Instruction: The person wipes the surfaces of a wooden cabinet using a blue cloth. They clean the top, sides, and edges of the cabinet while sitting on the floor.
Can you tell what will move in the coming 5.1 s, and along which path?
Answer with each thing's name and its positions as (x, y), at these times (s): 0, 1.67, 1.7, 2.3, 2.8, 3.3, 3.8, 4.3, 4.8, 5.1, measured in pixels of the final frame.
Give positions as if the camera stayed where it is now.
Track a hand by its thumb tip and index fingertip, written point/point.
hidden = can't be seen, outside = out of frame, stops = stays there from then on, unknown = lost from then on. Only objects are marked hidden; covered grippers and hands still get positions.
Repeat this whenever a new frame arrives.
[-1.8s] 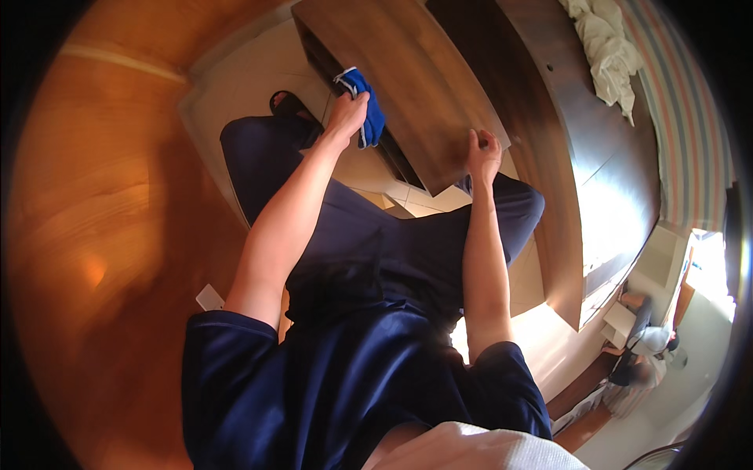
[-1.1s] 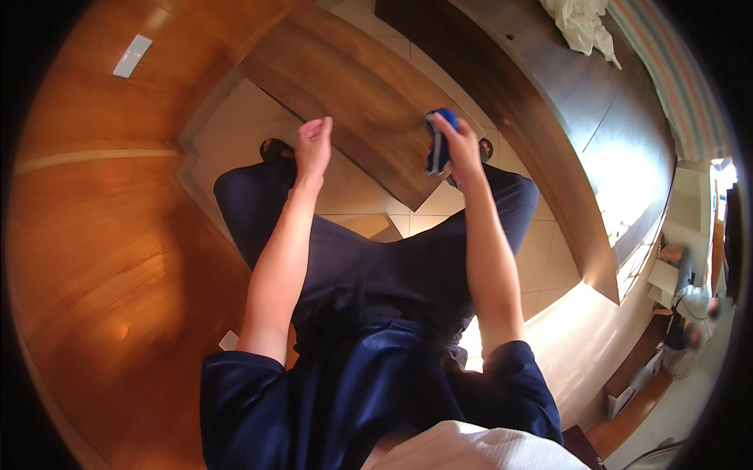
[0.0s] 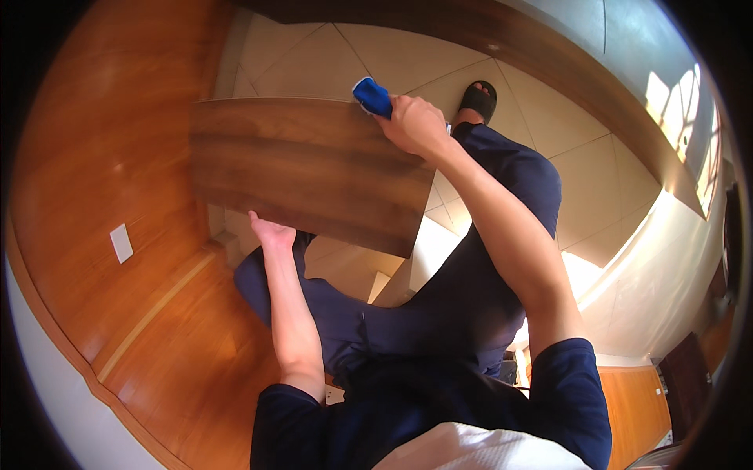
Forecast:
blue cloth: (375, 100) (363, 140) (357, 141) (366, 140) (395, 155) (338, 126) (360, 135) (380, 145) (314, 107) (344, 121)
small wooden cabinet: (312, 170) (295, 185) stops
left hand: (249, 209)/(268, 187) (250, 169)/(224, 173) (262, 159)/(232, 158) (304, 119)/(276, 110) (298, 125)/(272, 111) stops
right hand: (376, 114)/(390, 108) (361, 162)/(372, 161) (363, 160)/(371, 161) (372, 146)/(372, 143) (394, 158)/(395, 158) (347, 134)/(345, 131) (363, 138)/(362, 138) (386, 150)/(386, 149) (320, 114)/(320, 112) (349, 125)/(350, 124)

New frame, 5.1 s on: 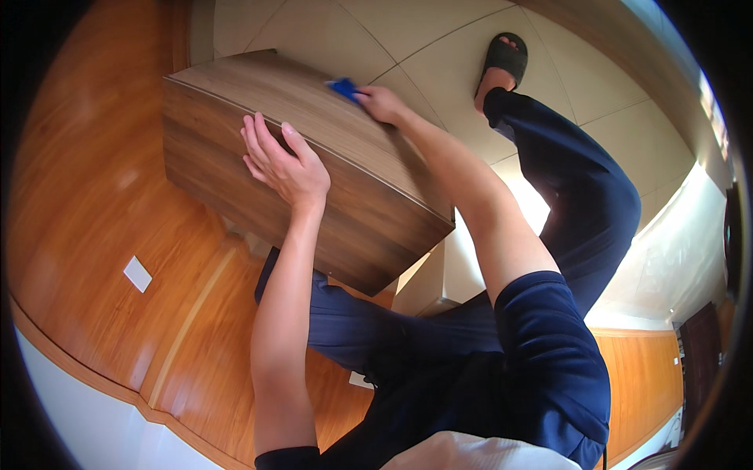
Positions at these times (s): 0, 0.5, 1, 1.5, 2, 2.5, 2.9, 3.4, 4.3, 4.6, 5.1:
blue cloth: (346, 90) (305, 78) (357, 103) (414, 118) (246, 72) (333, 78) (278, 61) (300, 68) (238, 53) (162, 77) (323, 66)
left hand: (291, 127)/(258, 116) (293, 129)/(260, 117) (289, 125)/(257, 114) (209, 107)/(189, 101) (213, 108)/(192, 99) (212, 109)/(192, 101) (217, 111)/(194, 102) (220, 109)/(195, 100) (227, 118)/(197, 105) (223, 115)/(197, 103) unknown
right hand: (353, 96)/(353, 93) (306, 84)/(307, 82) (365, 113)/(364, 108) (416, 120)/(417, 118) (252, 79)/(255, 74) (335, 83)/(338, 83) (277, 67)/(282, 66) (304, 72)/(309, 71) (239, 55)/(244, 54) (170, 78)/(172, 74) (321, 68)/(326, 66)

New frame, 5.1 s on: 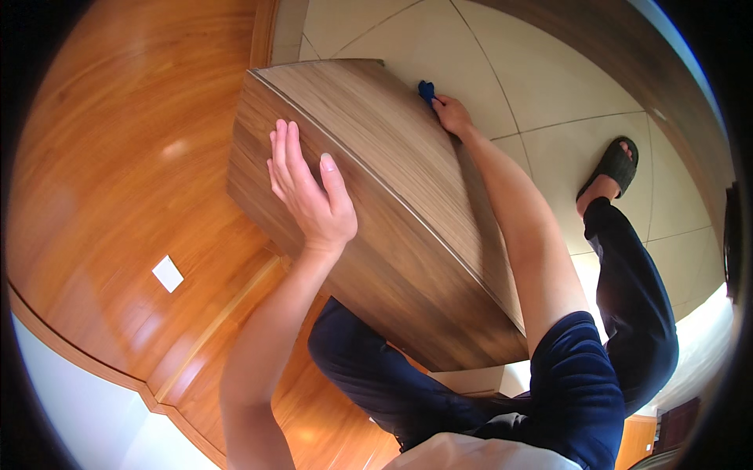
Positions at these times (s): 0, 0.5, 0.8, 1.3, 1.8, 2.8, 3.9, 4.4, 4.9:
blue cloth: (428, 94) (312, 72) (424, 131) (531, 217) (518, 246) hidden (550, 278) (548, 282) (558, 262)
small wooden cabinet: (371, 217) (371, 217) (371, 217) (371, 217) (371, 217) (371, 217) (371, 217) (371, 217) (430, 224)
right hand: (428, 97)/(431, 95) (322, 92)/(317, 76) (438, 154)/(436, 133) (530, 228)/(531, 216) (526, 268)/(529, 245) (294, 47)/(298, 29) (547, 298)/(558, 282) (542, 297)/(555, 275) (553, 276)/(570, 259)

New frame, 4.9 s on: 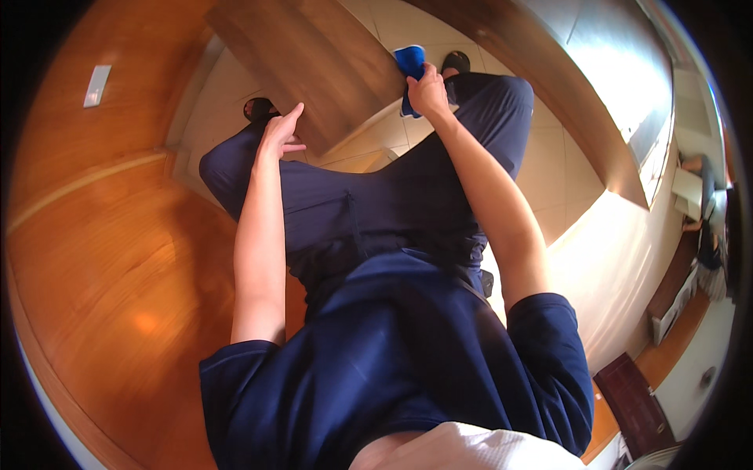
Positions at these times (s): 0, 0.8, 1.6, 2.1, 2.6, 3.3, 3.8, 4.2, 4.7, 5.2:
blue cloth: (411, 68) (400, 83) (420, 34) (409, 46) (410, 43) (394, 79) (395, 45) (392, 44) (381, 88) (370, 109)
small wooden cabinet: (318, 68) (306, 61) (321, 33) (326, 27) stops
left hand: (304, 104)/(295, 115) (310, 107)/(300, 119) (329, 68)/(334, 84) (344, 34)/(325, 39) (406, 19)/(412, 7) (394, 23)/(400, 14) (405, 15)/(405, 7) (407, 19)/(405, 11) (404, 22)/(405, 13) (398, 27)/(400, 17)
right hand: (409, 78)/(419, 71) (402, 85)/(397, 85) (421, 37)/(424, 27) (395, 53)/(401, 53) (403, 50)/(407, 49) (388, 80)/(389, 82) (394, 48)/(397, 49) (393, 55)/(399, 52) (376, 94)/(379, 94) (367, 108)/(370, 109)

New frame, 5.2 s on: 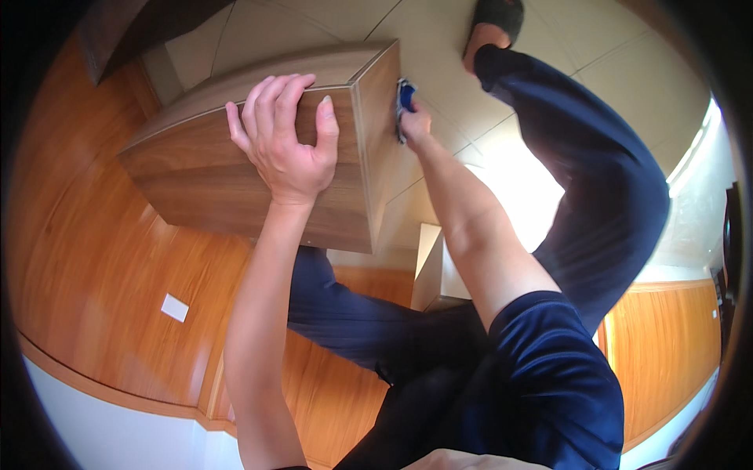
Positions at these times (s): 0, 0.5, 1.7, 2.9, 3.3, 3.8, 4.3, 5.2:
blue cloth: (405, 103) (387, 148) (405, 123) (382, 191) (380, 218) (336, 237) (276, 226) (288, 188)
small wooden cabinet: (273, 159) (273, 159) (273, 159) (273, 159) (273, 159) (273, 159) (273, 159) (262, 117)
left hand: (331, 104)/(314, 82) (331, 60)/(309, 42) (323, 101)/(307, 79) (320, 77)/(298, 58) (329, 125)/(298, 95) (317, 245)/(325, 212) (254, 218)/(254, 215) (263, 182)/(285, 174)
right hand: (400, 109)/(405, 101) (379, 166)/(393, 144) (401, 132)/(405, 127) (375, 203)/(384, 180) (381, 226)/(382, 207) (343, 229)/(339, 197) (398, 159)/(414, 128) (312, 11)/outside

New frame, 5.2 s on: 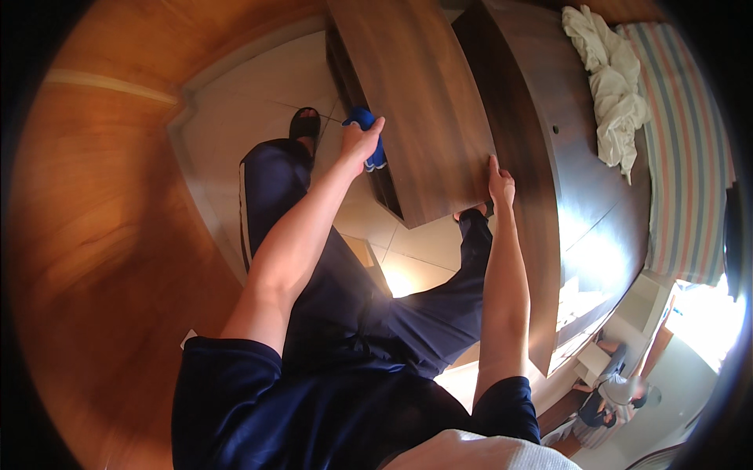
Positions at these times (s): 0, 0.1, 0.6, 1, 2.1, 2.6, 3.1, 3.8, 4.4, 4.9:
blue cloth: (367, 135) (368, 137) (367, 179) (373, 213) (350, 51) (359, 94) (384, 61) (389, 81) (425, 52) (434, 61)
small wooden cabinet: (412, 112) (413, 114) (413, 140) (411, 163) (415, 149) stops
left hand: (384, 118)/(375, 130) (386, 120)/(376, 135) (391, 164)/(374, 180) (395, 209)/(383, 217) (339, 58)/(343, 62) (350, 99)/(351, 105) (368, 71)/(378, 74) (390, 77)/(393, 82) (413, 56)/(426, 65) (417, 61)/(429, 67)
right hand: (492, 156)/(496, 173) (494, 157)/(496, 175) (500, 190)/(498, 207) (501, 203)/(502, 225) (384, 121)/(400, 92) (388, 125)/(406, 97) (386, 128)/(406, 100) stops

